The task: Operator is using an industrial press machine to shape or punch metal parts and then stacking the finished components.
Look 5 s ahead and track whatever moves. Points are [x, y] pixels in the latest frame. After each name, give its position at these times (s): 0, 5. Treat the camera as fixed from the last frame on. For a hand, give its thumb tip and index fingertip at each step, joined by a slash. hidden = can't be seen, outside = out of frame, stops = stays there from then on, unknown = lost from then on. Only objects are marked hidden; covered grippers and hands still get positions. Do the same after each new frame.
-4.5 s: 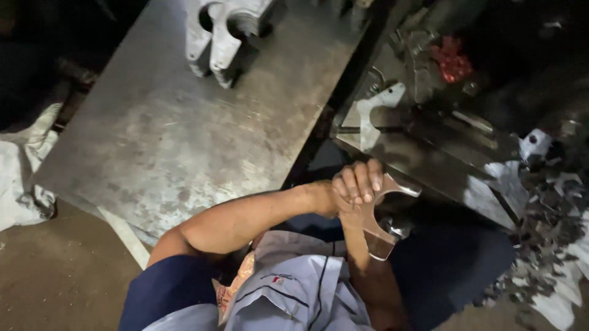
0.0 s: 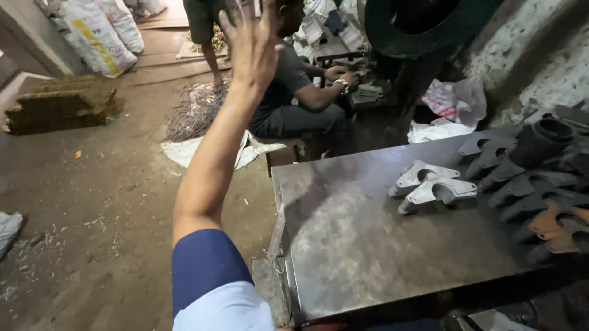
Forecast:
left hand: [275, 38]/outside [370, 250]/[363, 245]

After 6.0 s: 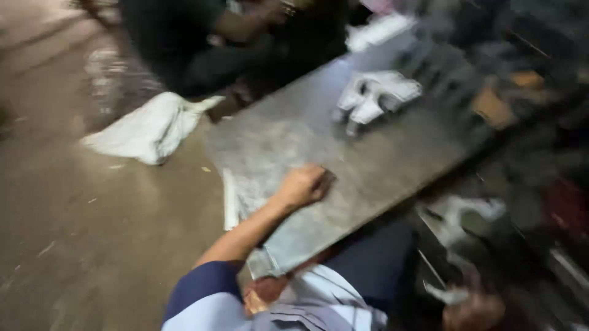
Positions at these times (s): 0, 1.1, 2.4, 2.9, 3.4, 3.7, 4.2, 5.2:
bent metal bracket: hidden outside hidden hidden hidden [434, 261] [515, 277] [483, 283]
left hand: [329, 182]/[327, 179] [339, 165]/[338, 160] [430, 203]/[428, 203] [429, 205]/[426, 204] [437, 206]/[436, 193] [463, 228]/[460, 222] [506, 271]/[497, 273] [448, 281]/[449, 279]

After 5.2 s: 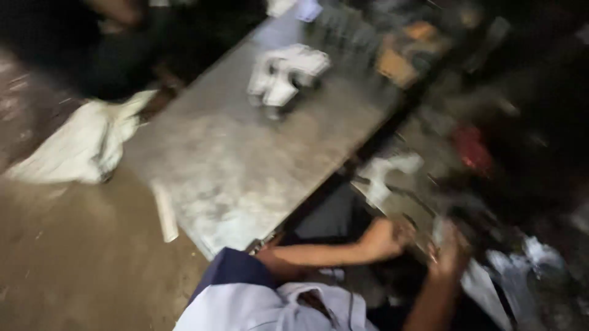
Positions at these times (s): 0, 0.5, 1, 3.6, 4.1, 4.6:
bent metal bracket: [440, 232] [444, 218] hidden hidden [430, 273] [452, 238]
left hand: [410, 237]/[411, 235] [422, 247]/[423, 231] [476, 244]/[488, 230] [399, 190]/[383, 178] [428, 254]/[425, 246] [439, 240]/[434, 240]
right hand: [441, 215]/[433, 215] [385, 169]/[379, 170] [371, 166]/[366, 167] unknown

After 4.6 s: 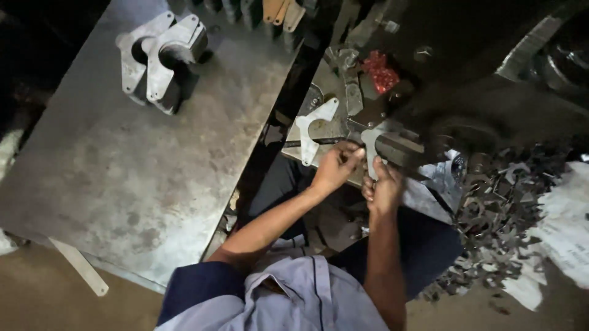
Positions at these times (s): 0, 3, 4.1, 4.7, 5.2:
bent metal bracket: [372, 145] hidden [418, 135] [441, 135] [516, 205]
silver notched metal plate: [308, 125] [308, 125] [346, 106] [389, 145] [407, 138]
left hand: [361, 152]/[359, 154] [317, 127]/[313, 119] [326, 109]/[304, 111] [359, 134]/[349, 138] [391, 125]/[378, 138]
right hand: [380, 159]/[372, 166] [384, 158]/[380, 146] [437, 146]/[436, 141] [451, 136]/[473, 137] [545, 197]/[531, 193]

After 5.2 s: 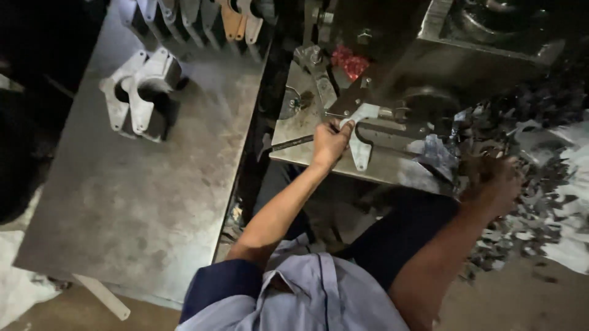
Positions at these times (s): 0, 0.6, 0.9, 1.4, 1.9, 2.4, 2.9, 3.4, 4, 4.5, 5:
silver notched metal plate: [356, 129] [363, 122] [366, 122] [363, 134] [381, 131] [388, 125] [381, 128] hidden hidden hidden hidden
stack of silver metal plates: [150, 92] [150, 92] [150, 92] [150, 92] [150, 92] [150, 92] [150, 92] [150, 92] [150, 92] [168, 134] [187, 146]
left hand: [350, 123]/[343, 136] [344, 162]/[336, 164] [351, 157]/[345, 143] [359, 122]/[363, 120] [376, 146]/[384, 139] [377, 151]/[382, 148] [365, 159]/[369, 155] [190, 137]/[163, 125] [146, 182]/[126, 182] [148, 198]/[118, 185] [162, 196]/[158, 186]
right hand: [502, 153]/[490, 153] [376, 148]/[370, 152] [400, 140]/[379, 145] [401, 151]/[386, 141] [409, 145]/[406, 133] [420, 142]/[414, 127] [409, 136]/[422, 127] [418, 147]/[422, 135] [222, 176]/[220, 168] [143, 170]/[154, 162] [167, 178]/[178, 163]

